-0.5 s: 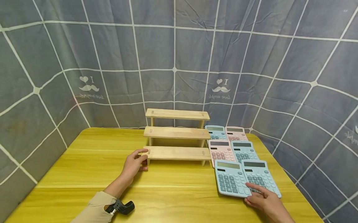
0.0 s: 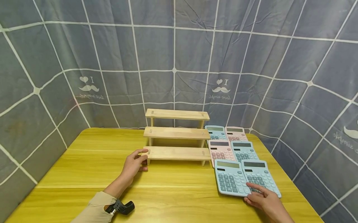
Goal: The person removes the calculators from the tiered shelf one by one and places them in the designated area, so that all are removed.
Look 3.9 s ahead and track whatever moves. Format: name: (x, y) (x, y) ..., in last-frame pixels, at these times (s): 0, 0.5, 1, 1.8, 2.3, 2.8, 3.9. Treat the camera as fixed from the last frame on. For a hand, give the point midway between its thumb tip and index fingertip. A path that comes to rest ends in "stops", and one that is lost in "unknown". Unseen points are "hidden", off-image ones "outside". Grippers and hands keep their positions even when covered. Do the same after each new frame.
right hand: (246, 190) (248, 190) (250, 194) (249, 197) (238, 198) (238, 196) (258, 190)

